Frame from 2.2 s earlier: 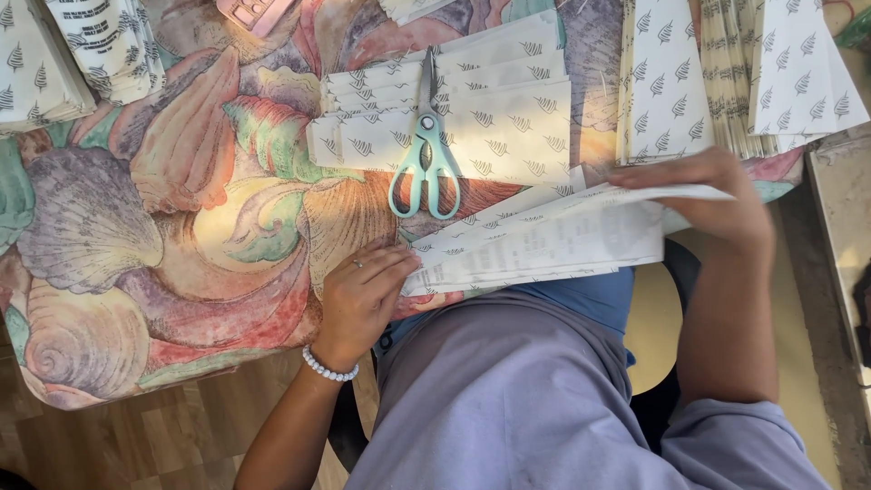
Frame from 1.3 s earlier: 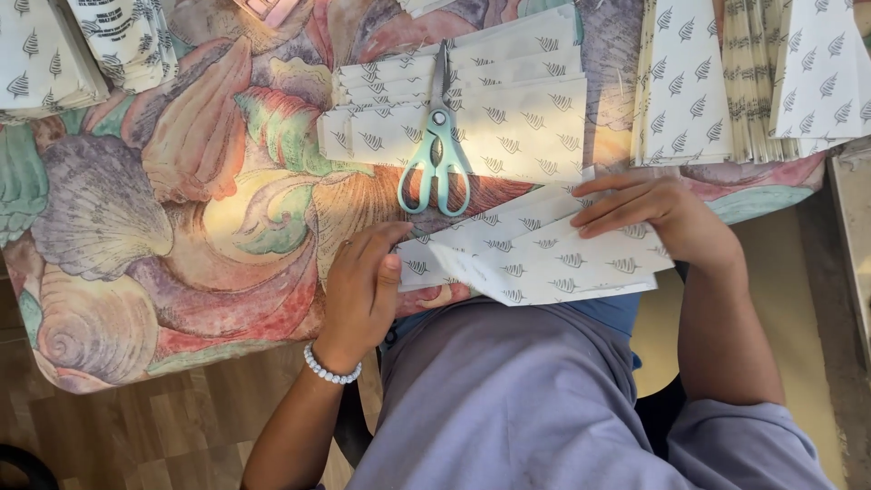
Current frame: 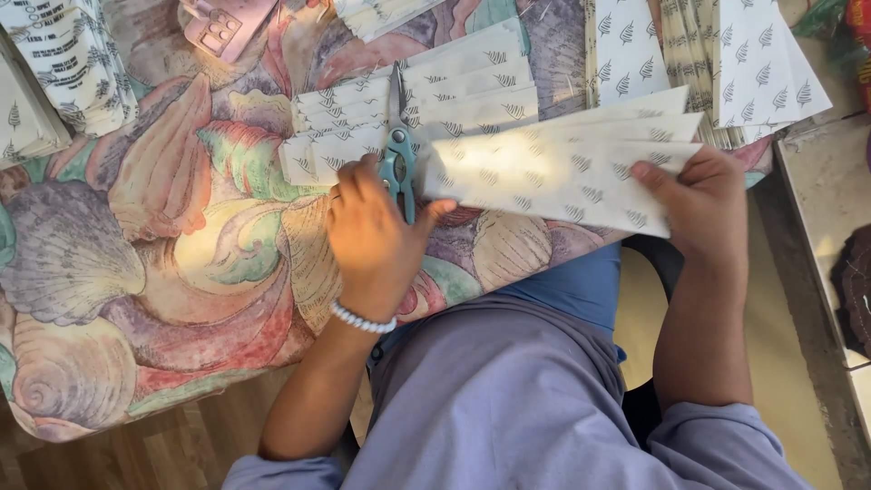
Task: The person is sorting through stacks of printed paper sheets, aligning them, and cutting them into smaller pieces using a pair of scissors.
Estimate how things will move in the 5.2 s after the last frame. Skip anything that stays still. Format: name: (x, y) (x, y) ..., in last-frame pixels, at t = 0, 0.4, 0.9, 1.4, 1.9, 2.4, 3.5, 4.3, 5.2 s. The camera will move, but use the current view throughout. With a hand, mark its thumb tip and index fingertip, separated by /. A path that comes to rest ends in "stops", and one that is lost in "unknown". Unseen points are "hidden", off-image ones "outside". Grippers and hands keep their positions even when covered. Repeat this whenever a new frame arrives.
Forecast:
teal-handled scissors: (397, 150) (386, 146) (418, 152) stops
bunch of fern-printed paper sheets: (565, 166) (543, 146) (384, 131) stops
bunch of fern-printed paper sheets: (629, 48) (629, 48) (629, 48) (636, 58) (561, 164) (495, 255) (500, 244) (594, 260) (516, 239)
left hand: (448, 206)/(374, 163) (428, 203)/(369, 176) (453, 203)/(415, 181) (484, 208)/(435, 172) (460, 234)/(406, 165) (377, 279)/(397, 271) (397, 268)/(385, 257) (397, 309)/(390, 253) (398, 257)/(357, 201)
right hand: (632, 170)/(637, 155) (614, 146)/(622, 128) (544, 116)/(579, 75) (636, 135)/(633, 124) (674, 219)/(655, 225) (574, 235)/(563, 225) (564, 198)/(578, 167) (727, 220)/(711, 183) (597, 218)/(594, 201)

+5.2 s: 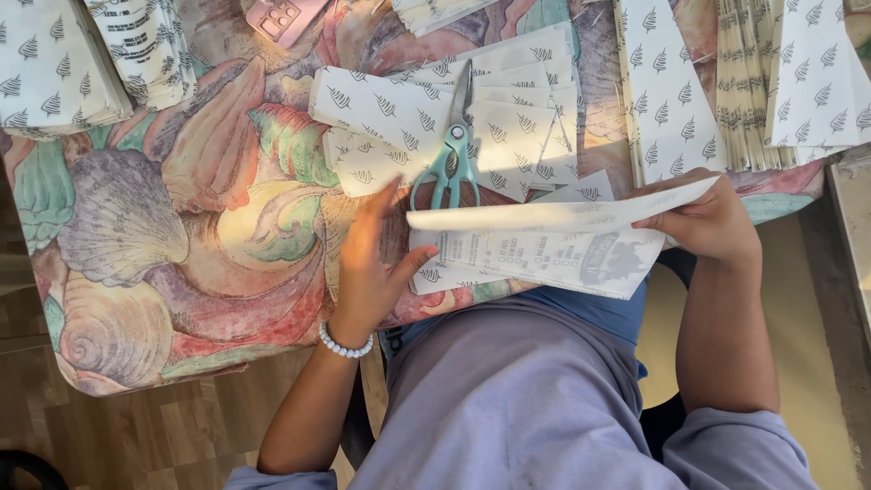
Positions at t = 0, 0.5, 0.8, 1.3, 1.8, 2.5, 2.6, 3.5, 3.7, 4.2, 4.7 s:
teal-handled scissors: (455, 148) (455, 148) (455, 148) (455, 148) (455, 148) (455, 148) (455, 148) (456, 151) (442, 144) (452, 118) (452, 147)
bunch of fern-printed paper sheets: (551, 238) (579, 241) (574, 268) (536, 276) (527, 271) (539, 266) (548, 264) (624, 157) (605, 148) (457, 123) (442, 128)
left hand: (433, 246)/(398, 188) (427, 255)/(433, 251) (418, 279)/(445, 267) (430, 274)/(422, 274) (427, 290)/(444, 280) (441, 281)/(454, 232) (445, 275)/(462, 232) (485, 208)/(426, 147) (452, 192)/(394, 144) (482, 186)/(423, 127) (488, 203)/(433, 159)
right hand: (632, 225)/(630, 208) (684, 208)/(687, 186) (823, 286)/(789, 226) (626, 247)/(596, 274) (674, 292)/(646, 243) (590, 275)/(650, 209) (594, 270)/(684, 193) (682, 179)/(704, 143) (665, 170)/(682, 136) (522, 141)/(558, 101) (589, 125)/(637, 75)

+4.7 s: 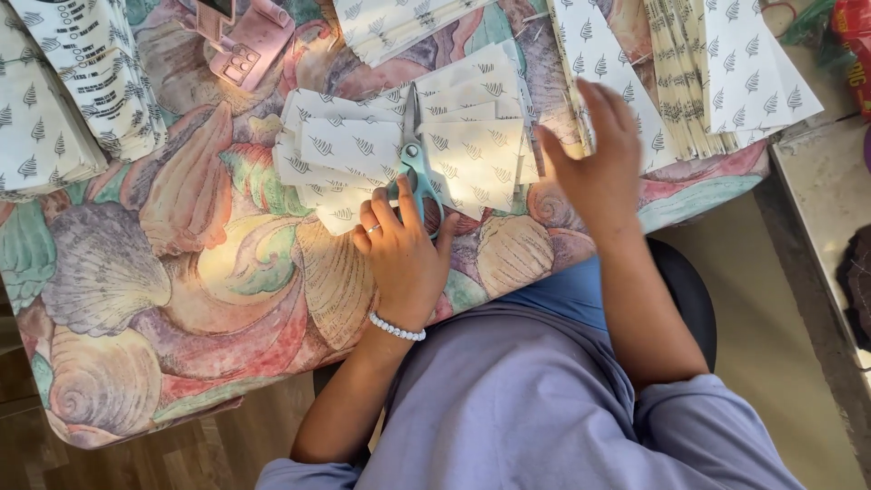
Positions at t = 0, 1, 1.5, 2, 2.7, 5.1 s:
bunch of fern-printed paper sheets: (606, 68) (507, 234) (514, 218) (509, 196) (558, 217) (577, 236)
left hand: (456, 214)/(397, 178) (425, 270)/(445, 264) (414, 253)/(416, 239) (418, 246)/(408, 240) (436, 249)/(442, 235) (441, 283)/(463, 252)
right hand: (539, 131)/(574, 82) (604, 257)/(586, 251) (599, 160)/(613, 124) (684, 209)/(608, 176) (630, 180)/(627, 166) unknown

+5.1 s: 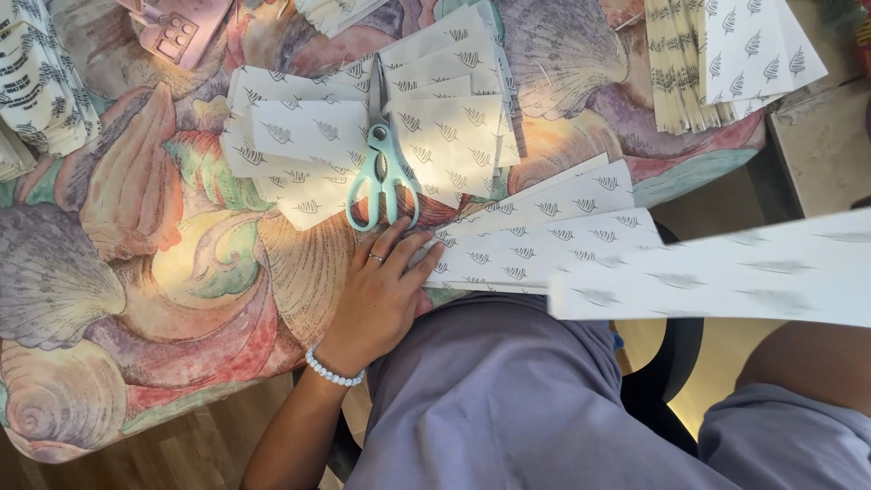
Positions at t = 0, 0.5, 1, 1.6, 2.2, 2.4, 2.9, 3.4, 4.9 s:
teal-handled scissors: (380, 150) (380, 150) (380, 150) (380, 150) (380, 150) (380, 150) (381, 151) (335, 135) (374, 141)
bunch of fern-printed paper sheets: (558, 238) (521, 247) (529, 241) (521, 245) (524, 247) (531, 169) (545, 134) (490, 134) (359, 142)
bunch of fern-printed paper sheets: hidden hidden hidden hidden hidden (524, 247) (524, 247) (524, 247) (521, 204)
left hand: (417, 281)/(440, 248) (426, 268)/(417, 244) (428, 272)/(433, 232) (434, 275)/(446, 228) (457, 255)/(454, 251) (427, 218)/(417, 213) (438, 224)/(356, 138) (374, 189)/(296, 136) (410, 245)/(402, 218)

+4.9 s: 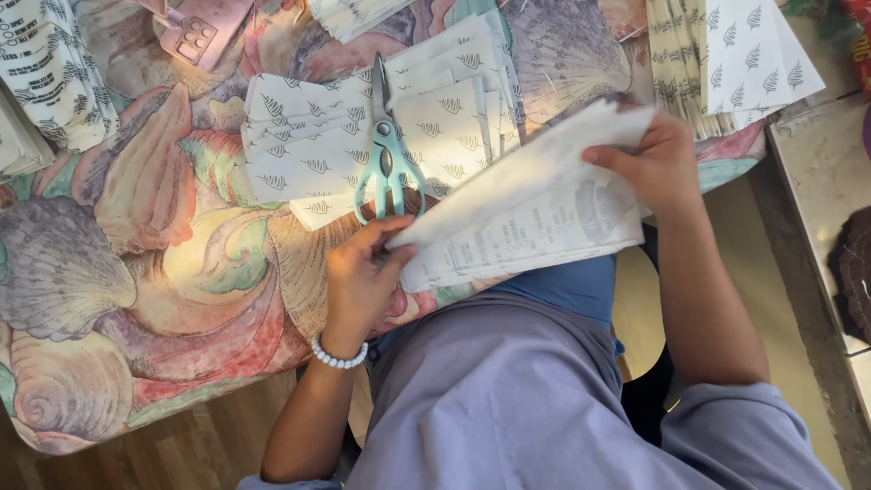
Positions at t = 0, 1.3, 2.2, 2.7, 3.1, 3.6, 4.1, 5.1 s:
teal-handled scissors: (385, 146) (385, 146) (385, 146) (385, 146) (385, 146) (384, 152) (350, 143) (383, 147)
bunch of fern-printed paper sheets: (524, 211) (552, 242) (564, 245) (537, 251) (540, 263) (562, 153) (444, 138) (402, 150)
bunch of fern-printed paper sheets: (746, 54) (746, 54) (746, 54) (746, 54) (746, 54) (746, 54) (746, 54) (527, 242)
left hand: (415, 248)/(408, 222) (433, 292)/(435, 262) (429, 267)/(399, 224) (441, 270)/(429, 234) (437, 275)/(449, 267) (451, 220)/(353, 150) (426, 209)/(316, 155) (455, 269)/(414, 171)
right hand: (585, 155)/(596, 135) (621, 194)/(607, 182) (655, 188)/(644, 175) (601, 251)/(574, 237) (608, 249)/(634, 197) (674, 146)/(678, 143) (534, 113)/(527, 110) (621, 236)/(605, 226)

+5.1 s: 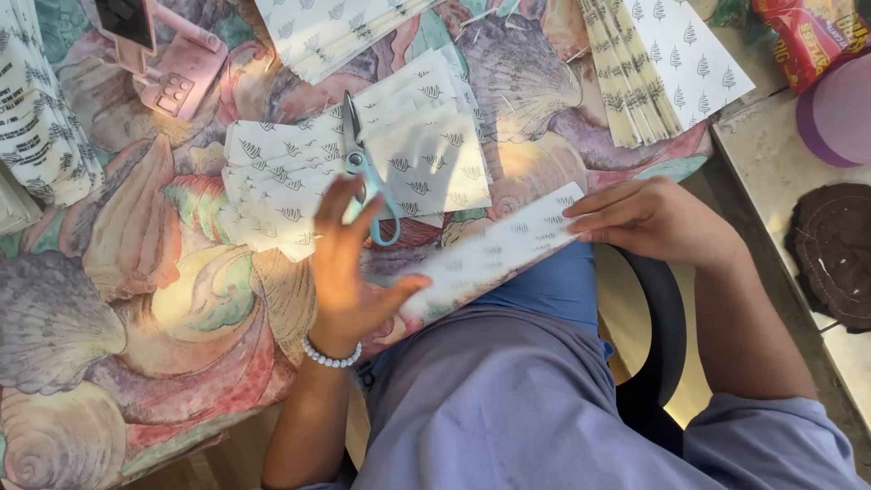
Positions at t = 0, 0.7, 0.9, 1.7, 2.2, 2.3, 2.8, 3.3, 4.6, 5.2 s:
bunch of fern-printed paper sheets: (497, 252) (513, 241) (522, 246) (516, 252) (568, 239) (582, 232) (521, 242) (519, 262) (388, 172) (370, 172)
left hand: (428, 283)/(382, 196) (424, 262)/(403, 233) (418, 268)/(405, 260) (437, 328)/(413, 260) (411, 309)/(419, 285) (452, 344)/(425, 293) (437, 272)/(421, 250) (440, 288)/(436, 283) (410, 225)/(318, 180) (415, 226)/(366, 192)
right hand: (586, 238)/(569, 230) (578, 214)/(589, 181) (600, 189)/(612, 170) (595, 200)/(599, 171) (820, 211)/(800, 174) (834, 215)/(790, 171) (584, 224)/(559, 225) (570, 240)/(586, 148) (449, 140)/(471, 67) (669, 80)/(661, 81)

